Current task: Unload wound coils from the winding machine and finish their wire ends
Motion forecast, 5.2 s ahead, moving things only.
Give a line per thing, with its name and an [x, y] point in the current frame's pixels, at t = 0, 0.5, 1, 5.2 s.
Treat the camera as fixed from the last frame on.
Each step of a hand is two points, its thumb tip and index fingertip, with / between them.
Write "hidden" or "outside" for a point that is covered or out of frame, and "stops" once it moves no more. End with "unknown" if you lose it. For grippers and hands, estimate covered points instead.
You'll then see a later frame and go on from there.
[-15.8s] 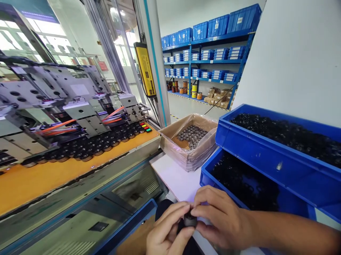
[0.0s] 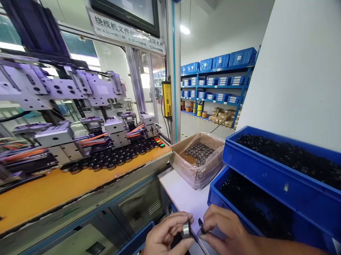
silver metal stator core: [186, 230] [197, 225] [196, 227] [189, 229]
left hand: [189, 242]/[187, 220] [202, 235]/[196, 216] unknown
right hand: [202, 232]/[205, 235] [204, 227]/[202, 232] [206, 228]/[199, 221] [201, 231]/[194, 223]

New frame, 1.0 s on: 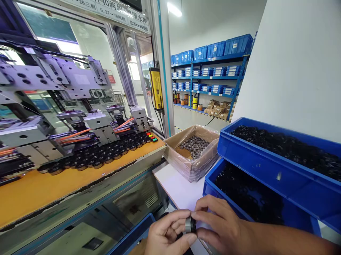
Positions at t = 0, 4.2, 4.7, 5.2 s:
silver metal stator core: [189, 225] [181, 228] [187, 231] [187, 237]
right hand: [199, 225]/[192, 218] [194, 228]/[186, 221] [193, 241]/[187, 223] [198, 236]/[187, 233]

